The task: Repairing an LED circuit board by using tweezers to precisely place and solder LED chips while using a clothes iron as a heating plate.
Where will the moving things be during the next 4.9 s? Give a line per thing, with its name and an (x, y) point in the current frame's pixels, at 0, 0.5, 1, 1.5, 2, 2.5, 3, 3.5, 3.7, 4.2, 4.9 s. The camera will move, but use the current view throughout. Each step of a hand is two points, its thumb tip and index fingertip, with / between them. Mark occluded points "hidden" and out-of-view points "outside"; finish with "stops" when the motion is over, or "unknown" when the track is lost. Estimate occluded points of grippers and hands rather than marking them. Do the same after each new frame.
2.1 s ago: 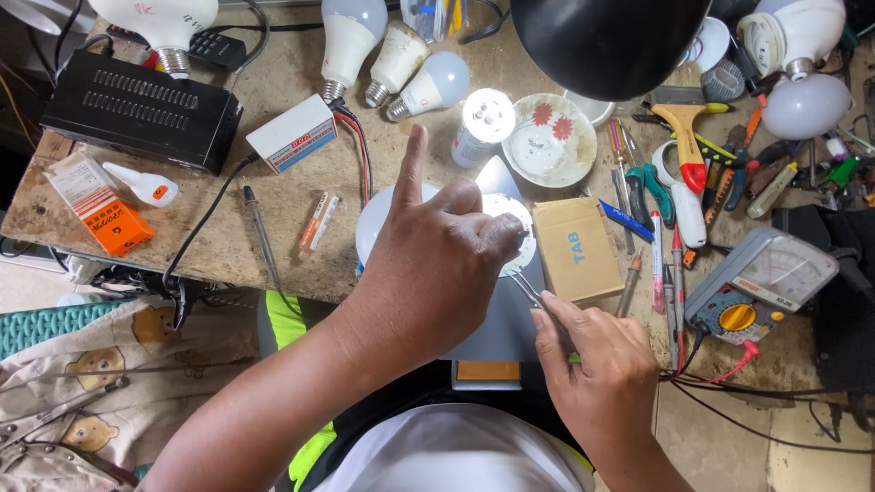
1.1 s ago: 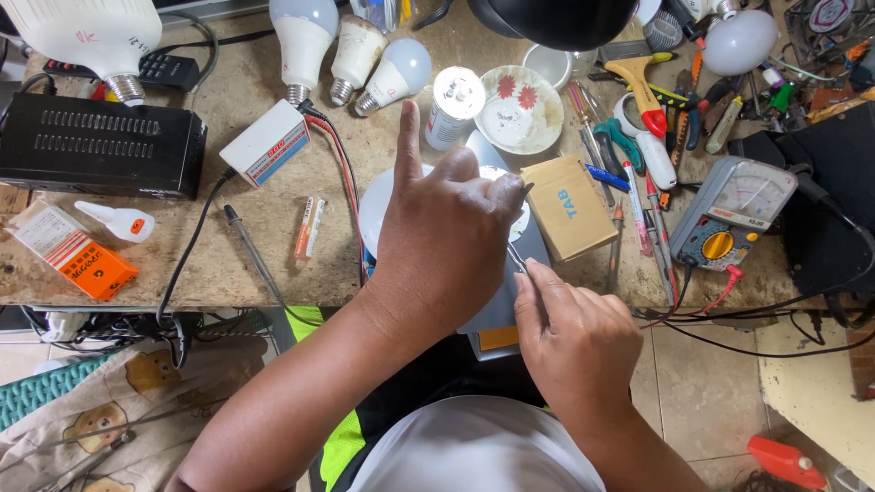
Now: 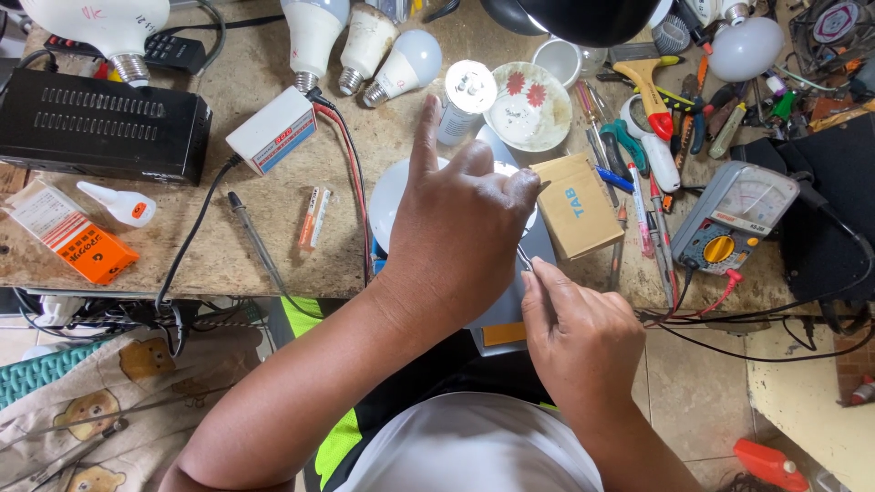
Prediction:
black straight tweezers: (543, 187) (540, 187) (540, 188) (540, 189) (539, 189) (539, 187) (539, 188) (471, 165) (227, 235) (265, 407) (249, 395)
silver curved tweezers: (529, 265) (530, 265) (530, 264) (531, 262) (545, 257) (539, 256) (539, 257) (545, 259) (573, 259) (706, 256) (634, 203)
left hand: (504, 198)/(520, 194) (497, 210)/(518, 193) (498, 205)/(519, 197) (500, 202)/(518, 194) (495, 214)/(525, 188) (495, 209)/(518, 193) (510, 194)/(515, 211) (489, 166)/(482, 161) (275, 199)/(241, 216) (273, 401)/(271, 398) (257, 393)/(249, 385)
right hand: (531, 278)/(536, 261) (531, 279)/(539, 261) (531, 279)/(538, 260) (535, 276)/(542, 257) (550, 274)/(557, 258) (546, 274)/(550, 257) (546, 276)/(551, 255) (546, 273)/(552, 255) (578, 281)/(586, 260) (716, 282)/(718, 278) (633, 208)/(639, 200)

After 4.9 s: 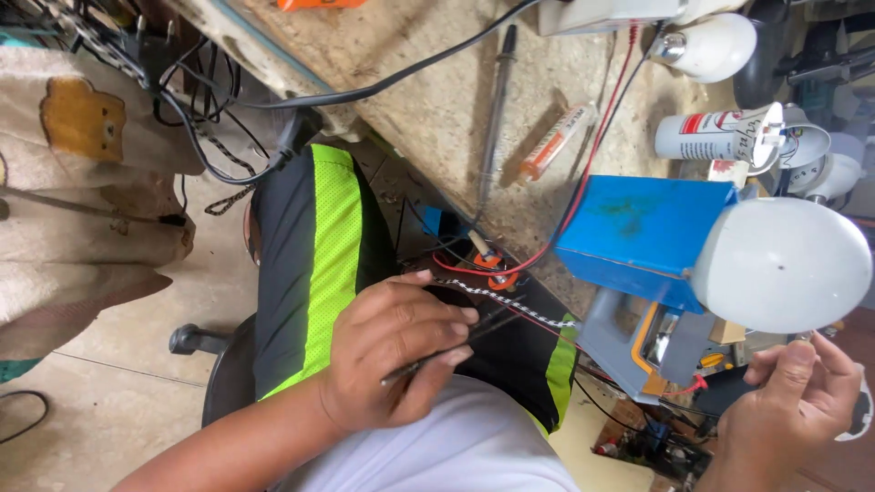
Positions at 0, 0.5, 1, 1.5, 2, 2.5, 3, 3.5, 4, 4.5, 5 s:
black straight tweezers: (448, 346) outside outside outside outside outside outside outside outside outside outside
silver curved tweezers: (807, 339) (778, 334) (802, 327) (800, 304) (794, 304) (796, 306) (791, 309) (778, 348) (773, 343) (771, 343) (761, 339)
left hand: (462, 350)/(461, 336) outside outside outside outside outside outside outside outside outside/(869, 321) outside/(861, 326)
right hand: (807, 343)/(810, 338) (780, 350)/(785, 336) (798, 350)/(803, 334) (801, 324)/(794, 310) (791, 324)/(790, 312) (793, 327)/(790, 314) (791, 332)/(789, 317) (770, 362)/(787, 354) (767, 355)/(779, 346) (764, 352)/(779, 344) (753, 355)/(767, 346)

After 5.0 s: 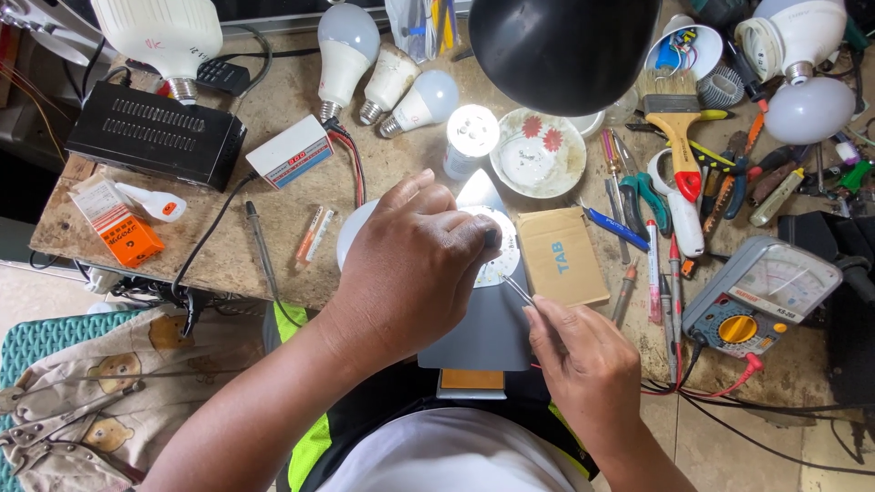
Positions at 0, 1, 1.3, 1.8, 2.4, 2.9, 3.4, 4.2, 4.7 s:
black straight tweezers: (491, 238) (489, 235) (491, 234) (480, 218) (483, 218) (483, 219) (483, 223) (485, 231) (482, 236)
silver curved tweezers: (526, 298) (525, 297) (526, 297) (529, 289) (530, 280) (529, 275) (528, 285) (529, 294) (510, 303)
left hand: (485, 241)/(470, 261) (473, 236)/(474, 254) (474, 234)/(472, 256) (480, 233)/(469, 236) (479, 231)/(461, 240) (482, 229)/(466, 239) (480, 237)/(467, 239) (485, 240)/(469, 248) (474, 240)/(464, 253)
right hand: (529, 317)/(536, 302) (529, 316)/(536, 300) (528, 316)/(537, 302) (528, 305)/(536, 291) (529, 291)/(537, 279) (531, 288)/(538, 276) (530, 301)/(538, 288) (529, 312)/(539, 296) (512, 318)/(521, 304)

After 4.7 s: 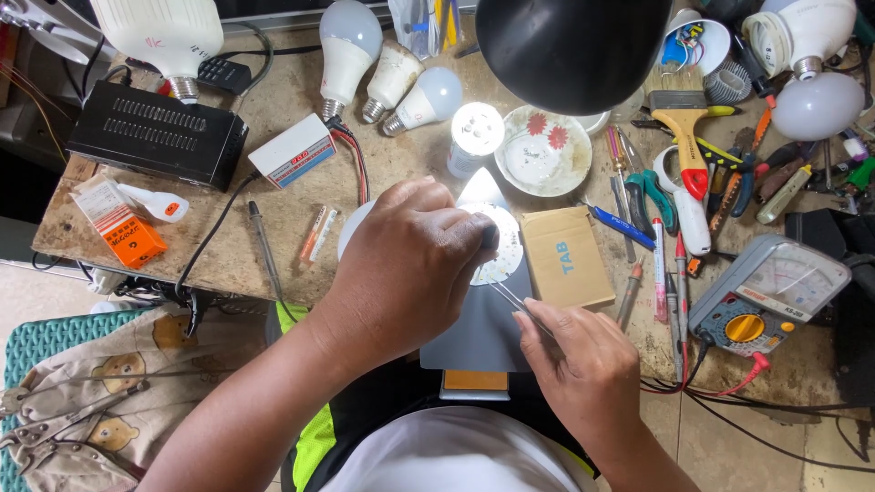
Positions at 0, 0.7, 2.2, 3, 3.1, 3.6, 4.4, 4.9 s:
silver curved tweezers: (517, 303) (519, 298) (525, 281) (520, 281) (520, 279) (518, 279) (514, 306) (501, 312)
left hand: (482, 241)/(471, 254) (467, 246)/(469, 258) stops
right hand: (519, 319)/(528, 305) (523, 315)/(528, 297) (535, 295)/(535, 278) (534, 295)/(532, 276) (534, 294)/(532, 275) (536, 292)/(530, 273) (518, 323)/(528, 311) (497, 326)/(509, 315)

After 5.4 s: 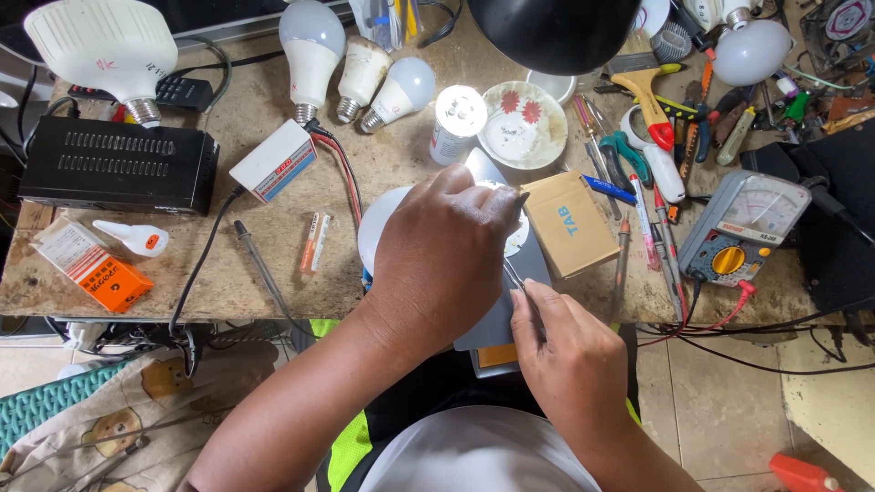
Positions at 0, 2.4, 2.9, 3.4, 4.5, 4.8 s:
silver curved tweezers: (521, 284) hidden hidden (546, 260) (525, 280) (524, 277)
left hand: (484, 221)/(493, 233) (536, 173)/(531, 152) (535, 176)/(542, 153) (504, 229)/(541, 184) (504, 217)/(496, 238) (508, 219)/(493, 241)

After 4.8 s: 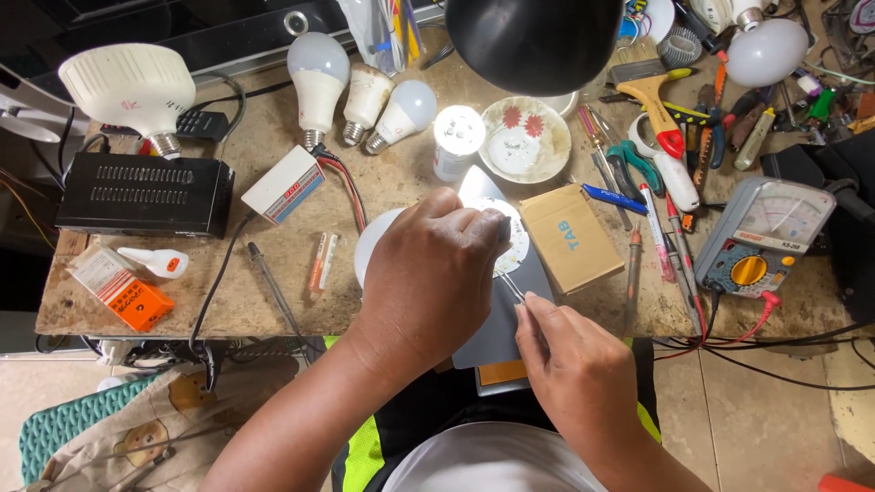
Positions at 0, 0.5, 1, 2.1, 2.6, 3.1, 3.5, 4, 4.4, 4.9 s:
silver curved tweezers: (517, 292) (524, 297) (498, 287) (494, 285) (493, 282) (493, 284) (491, 282) (492, 280) (491, 280) (525, 296)
right hand: (519, 313)/(527, 298) (523, 312)/(532, 297) (501, 303)/(507, 288) (499, 299)/(502, 289) (497, 300)/(501, 290) (494, 302)/(500, 288) (495, 303)/(500, 288) (497, 302)/(502, 287) (495, 302)/(500, 288) (526, 311)/(537, 296)

